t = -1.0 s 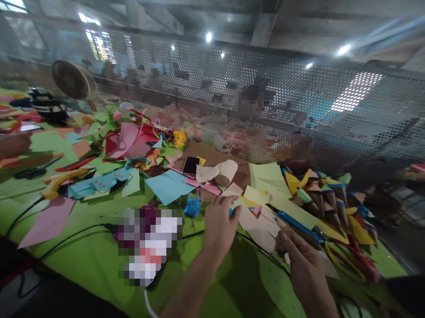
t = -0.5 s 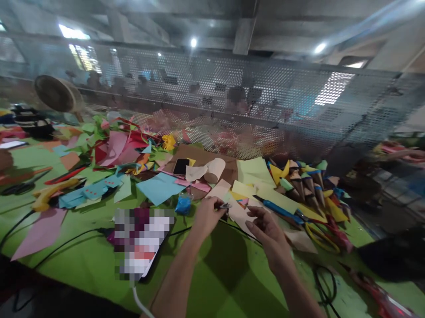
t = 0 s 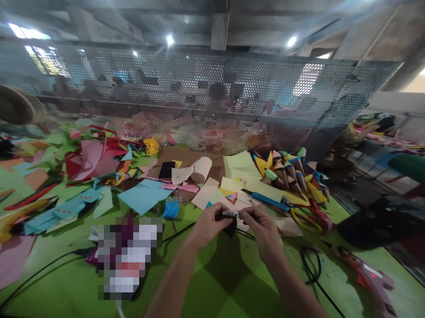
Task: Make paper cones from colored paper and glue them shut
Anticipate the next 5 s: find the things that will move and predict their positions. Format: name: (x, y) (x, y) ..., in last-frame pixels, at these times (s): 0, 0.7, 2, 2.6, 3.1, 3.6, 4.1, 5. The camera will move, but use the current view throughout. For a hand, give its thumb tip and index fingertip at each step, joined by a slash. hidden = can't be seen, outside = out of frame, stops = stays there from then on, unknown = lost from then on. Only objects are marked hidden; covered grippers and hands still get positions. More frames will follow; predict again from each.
brown paper cone: (230, 223) (214, 209) (190, 188) (234, 206) (234, 207) (230, 206) (228, 206) (234, 213)
left hand: (235, 220)/(231, 217) (214, 200)/(216, 201) (188, 194)/(192, 188) (231, 214)/(230, 196) (239, 213)/(240, 202) (241, 214)/(240, 207) (240, 214)/(237, 203) (230, 209)/(232, 212)
right hand: (241, 211)/(241, 217) (240, 210)/(238, 203) (239, 213)/(237, 203) (238, 214)/(235, 203) (235, 217)/(233, 209) (234, 216)/(233, 208) (237, 217)/(234, 209) (242, 210)/(237, 211)

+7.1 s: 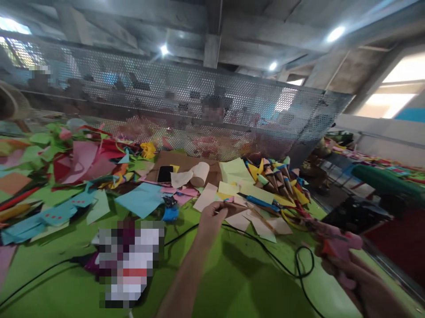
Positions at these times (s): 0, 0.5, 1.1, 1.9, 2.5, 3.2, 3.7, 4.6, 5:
pink hot glue gun: (337, 240) (277, 217) (271, 216) (277, 218) (283, 218) (271, 218) (312, 224) (337, 258) (337, 258)
right hand: (328, 259)/(329, 252) (275, 223)/(267, 230) (266, 222)/(265, 232) (270, 224)/(274, 236) (274, 226)/(276, 238) (265, 225)/(264, 233) (307, 227)/(301, 232) (343, 249)/(350, 248) (273, 222)/(269, 219)

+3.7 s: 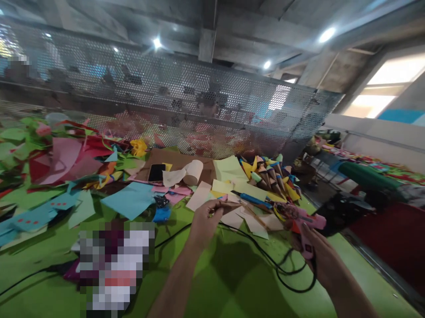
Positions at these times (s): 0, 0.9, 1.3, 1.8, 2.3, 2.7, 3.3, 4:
pink hot glue gun: (302, 221) (325, 253) stops
thin wooden stick: (255, 217) (255, 217) (255, 217) (257, 217) (264, 221) (273, 206) (258, 201) (258, 202)
left hand: (223, 209)/(230, 206) (222, 211)/(226, 211) (223, 214)/(226, 215) (228, 216)/(226, 216) (227, 216)/(222, 216) (227, 217)/(220, 217) (231, 219)/(228, 217) (232, 219)/(223, 219)
right hand: (298, 224)/(292, 228) (330, 243)/(336, 241) (266, 219)/(262, 216) (265, 219)/(256, 218) (265, 214)/(264, 215) (267, 206)/(265, 205) (253, 200)/(251, 200) (253, 200)/(251, 201)

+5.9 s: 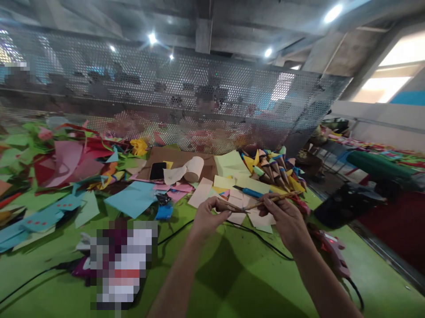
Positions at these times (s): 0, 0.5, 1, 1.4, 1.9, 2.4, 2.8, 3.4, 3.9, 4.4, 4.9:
thin wooden stick: (270, 201) (273, 201) (263, 200) (261, 200) (261, 200) (258, 200) (261, 200) (266, 201) (268, 201) (272, 203) hidden
right hand: (265, 198)/(262, 200) (270, 198)/(266, 199) (258, 198)/(255, 199) (256, 199)/(254, 199) (256, 198)/(253, 198) (255, 199)/(252, 198) (257, 199)/(254, 199) (263, 199)/(259, 198) (264, 199)/(260, 198) (272, 197)/(268, 201) (244, 208)/(238, 200)

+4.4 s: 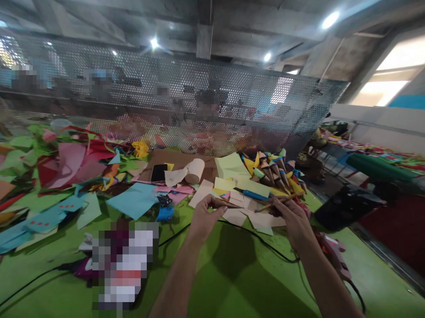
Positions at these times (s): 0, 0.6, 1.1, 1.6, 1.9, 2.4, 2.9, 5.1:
brown paper cone: (225, 203) (231, 207) (231, 204) (230, 205) (225, 205) (223, 203) (235, 210) (237, 212)
thin wooden stick: (273, 205) hidden hidden (268, 224) stops
yellow-handled scissors: hidden (289, 209) (289, 209) (289, 209) (289, 209) (289, 209) (289, 209) (311, 213)
left hand: (227, 207)/(222, 206) (231, 209)/(233, 210) (222, 202)/(225, 203) (241, 211)/(235, 201) (237, 207)/(234, 198) (234, 208)/(231, 201) (241, 223)/(240, 212) (249, 226)/(244, 215)
right hand: (273, 199)/(268, 203) (245, 209)/(239, 202) (238, 207)/(231, 204) (240, 212)/(234, 201) (237, 217)/(229, 204) (238, 217)/(237, 201) (240, 215)/(240, 209) (308, 222)/(293, 206)

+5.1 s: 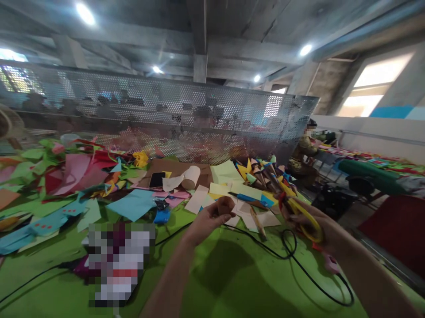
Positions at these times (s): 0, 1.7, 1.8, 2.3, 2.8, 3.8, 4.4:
yellow-handled scissors: (294, 208) (261, 232) (261, 232) (262, 231) (266, 232) (270, 236) (272, 239)
left hand: (235, 216)/(233, 209) (238, 224)/(237, 218) (238, 223)/(237, 218) (236, 221)/(231, 212) (234, 219)/(234, 212) (232, 216)/(233, 218) (230, 216)/(230, 221)
right hand: (288, 212)/(277, 201) (252, 233)/(244, 225) (252, 232)/(245, 225) (255, 233)/(247, 226) (255, 238)/(249, 227) (259, 243)/(255, 230) (261, 246)/(256, 232)

